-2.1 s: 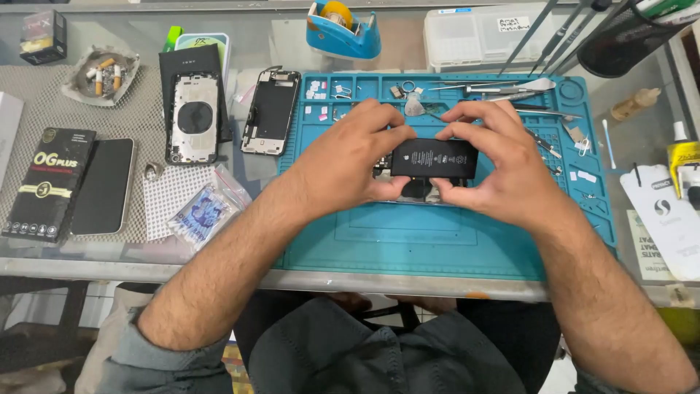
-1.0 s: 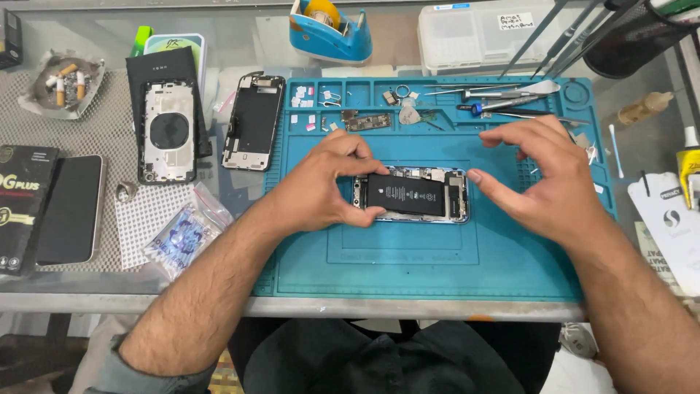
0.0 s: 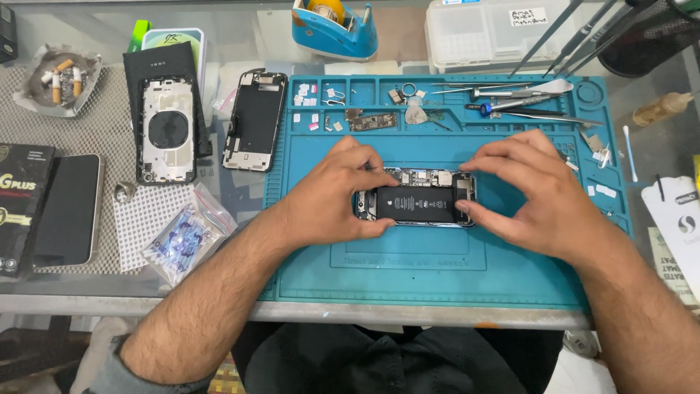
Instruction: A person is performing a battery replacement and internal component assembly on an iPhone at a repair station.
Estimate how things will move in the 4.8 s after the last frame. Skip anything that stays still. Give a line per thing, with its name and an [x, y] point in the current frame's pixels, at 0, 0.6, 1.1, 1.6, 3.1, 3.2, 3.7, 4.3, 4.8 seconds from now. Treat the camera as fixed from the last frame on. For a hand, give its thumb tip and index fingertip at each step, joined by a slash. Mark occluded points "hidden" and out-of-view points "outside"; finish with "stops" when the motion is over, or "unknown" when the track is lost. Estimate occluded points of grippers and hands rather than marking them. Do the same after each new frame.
black iPhone battery: [415, 204] [413, 204] [413, 204] [412, 205] [415, 204] [418, 204] [400, 165] [391, 168] [395, 179]
opened blue iPhone chassis: [416, 197] [416, 197] [416, 197] [416, 197] [422, 196] [427, 194] [409, 153] [401, 161] [408, 171]
left hand: [393, 230]/[399, 185] [390, 229]/[397, 182] [391, 230]/[397, 195] [389, 224]/[393, 193] [392, 233]/[402, 156] [395, 231]/[408, 153] [393, 165]/[399, 155] [380, 155]/[392, 151] [388, 165]/[398, 159]
right hand: [460, 210]/[463, 167] [447, 225]/[441, 187] [445, 225]/[440, 187] [443, 225]/[439, 179] [439, 240]/[440, 159] [439, 241]/[440, 157] [407, 208]/[420, 151] [433, 205]/[418, 166] [425, 201]/[414, 183]

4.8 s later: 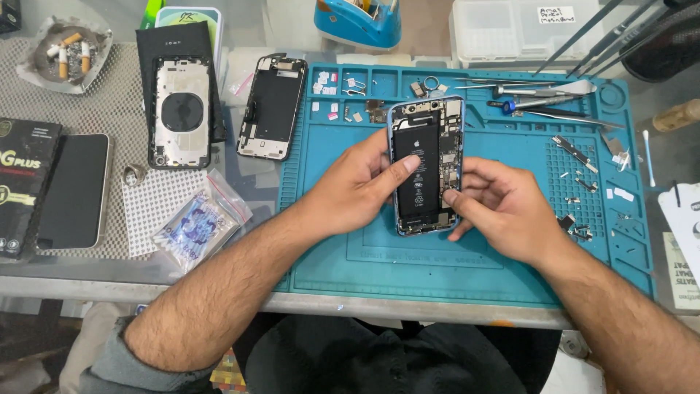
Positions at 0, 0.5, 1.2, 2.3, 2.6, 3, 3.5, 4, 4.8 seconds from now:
black iPhone battery: [418, 173] [421, 177] [418, 177] [423, 179] [421, 179] [420, 180] [418, 180] [417, 179] [424, 186]
opened blue iPhone chassis: [425, 166] [428, 169] [427, 170] [431, 172] [431, 172] [430, 175] [429, 175] [428, 174] [436, 181]
left hand: [414, 158]/[423, 153] [416, 165]/[424, 161] [427, 186]/[423, 156] [417, 164]/[424, 165] [417, 167]/[425, 163] [410, 151]/[410, 180] [417, 153]/[406, 182] [410, 154]/[416, 166] [421, 166]/[398, 183]
right hand: [446, 197]/[435, 178] [446, 196]/[435, 181] [442, 202]/[432, 185] [439, 193]/[442, 196] [435, 194]/[442, 197] [430, 197]/[437, 196] [429, 199]/[434, 198] [428, 203]/[435, 198] [427, 212]/[447, 152]

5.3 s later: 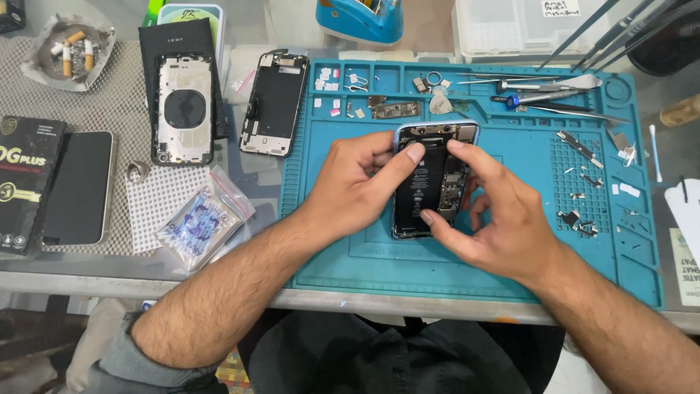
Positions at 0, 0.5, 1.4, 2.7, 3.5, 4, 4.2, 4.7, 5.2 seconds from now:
black iPhone battery: [421, 185] [417, 187] [417, 187] [440, 187] [440, 180] [441, 181] [442, 181] [444, 183] [435, 188]
opened blue iPhone chassis: [433, 180] [430, 182] [431, 182] [449, 191] [455, 189] [457, 191] [459, 191] [461, 193] [445, 185]
left hand: [419, 151]/[422, 168] [412, 142]/[375, 183] [412, 143]/[374, 183] [408, 145]/[430, 149] [401, 141]/[423, 120] [403, 143]/[424, 122] [403, 143]/[424, 120] [405, 143]/[426, 119] [408, 146]/[431, 100]
right hand: [429, 212]/[453, 150] [433, 221]/[484, 143] [431, 217]/[486, 121] [476, 180]/[470, 121] [493, 168]/[467, 128] [492, 171]/[465, 128] [491, 171]/[464, 128] [492, 171]/[464, 127] [489, 171]/[488, 106]

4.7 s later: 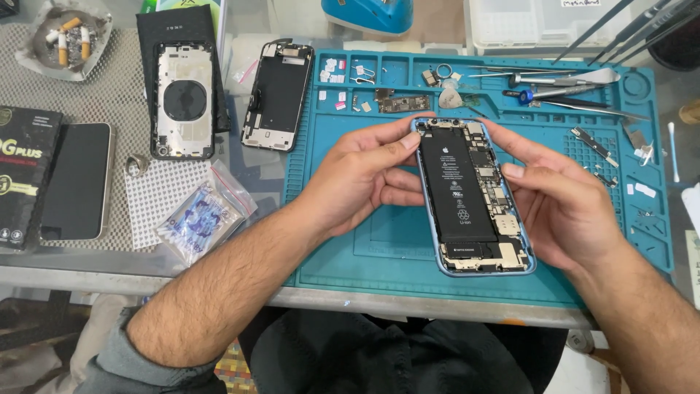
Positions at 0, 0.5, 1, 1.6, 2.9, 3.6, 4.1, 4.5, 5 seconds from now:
black iPhone battery: [455, 182] [446, 187] [440, 184] [433, 178] [443, 190] [441, 209] [440, 189] [435, 184] [433, 178]
opened blue iPhone chassis: [472, 193] [457, 185] [453, 178] [445, 174] [451, 176] [449, 176] stops
left hand: [416, 140]/[437, 115] [420, 144]/[444, 95] [419, 143]/[447, 98] [418, 138]/[445, 136] [421, 148]/[443, 131] [431, 157]/[444, 124] [423, 172]/[445, 121] [435, 180]/[442, 116] [427, 174]/[420, 107]
right hand: [507, 170]/[476, 123] [503, 171]/[503, 101] [497, 177]/[505, 101] [467, 183]/[480, 128] [462, 183]/[478, 162] [459, 213]/[464, 189] [469, 180]/[470, 143] [464, 171]/[465, 133] [461, 207]/[464, 200]

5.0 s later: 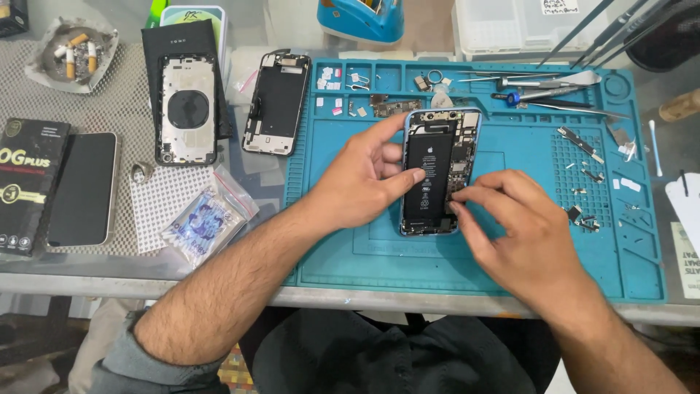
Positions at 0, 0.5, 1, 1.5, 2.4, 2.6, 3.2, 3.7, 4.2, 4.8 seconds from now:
black iPhone battery: [428, 176] [428, 176] [428, 177] [429, 177] [428, 180] [427, 179] [431, 185] [435, 201] [439, 245] [440, 276]
left hand: [422, 172]/[413, 110] [424, 175]/[427, 114] [425, 175]/[428, 110] [425, 175]/[433, 113] [414, 150]/[437, 117] [414, 148]/[435, 117] [413, 152]/[433, 117] [411, 148]/[429, 115] [412, 151]/[430, 120] [405, 145]/[416, 121]
right hand: [455, 203]/[458, 196] [452, 201]/[450, 195] [452, 202]/[448, 197] [453, 201]/[450, 199] [461, 186]/[449, 131] [454, 181]/[452, 126] [445, 182]/[460, 142] [455, 206]/[453, 180] [458, 258]/[458, 253] [447, 319]/[462, 299]

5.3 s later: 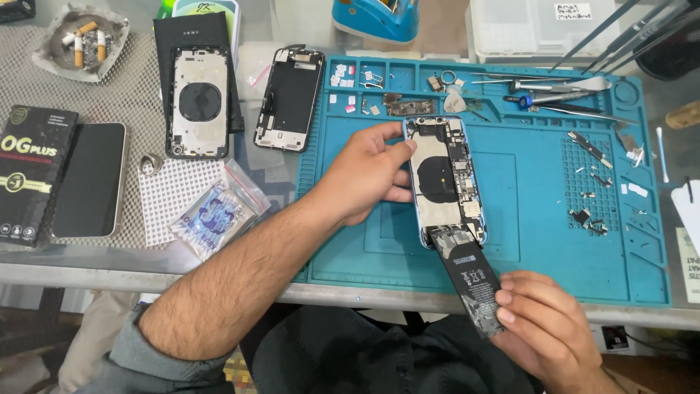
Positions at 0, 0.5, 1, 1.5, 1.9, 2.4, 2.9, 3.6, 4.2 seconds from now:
black iPhone battery: [472, 280] [556, 251] [410, 67] [362, 73] stops
opened blue iPhone chassis: [445, 181] [431, 188] [430, 259] [430, 252] [431, 242] [443, 155] [450, 145] [458, 148] [464, 216]
left hand: [416, 141]/[429, 139] [412, 145]/[432, 140] [439, 208]/[451, 216] [435, 203]/[450, 209] [432, 194]/[446, 199] [404, 117]/[413, 99] [422, 119]/[414, 68] [426, 125]/[421, 67] [451, 180]/[476, 128]
right hand: [481, 325]/[506, 308] [554, 299]/[608, 281] [423, 76]/[424, 74] [369, 109]/[362, 88] [377, 104]/[374, 83] [469, 181]/[492, 89] [445, 228]/[453, 119] [463, 231]/[469, 122] [483, 156]/[490, 142]

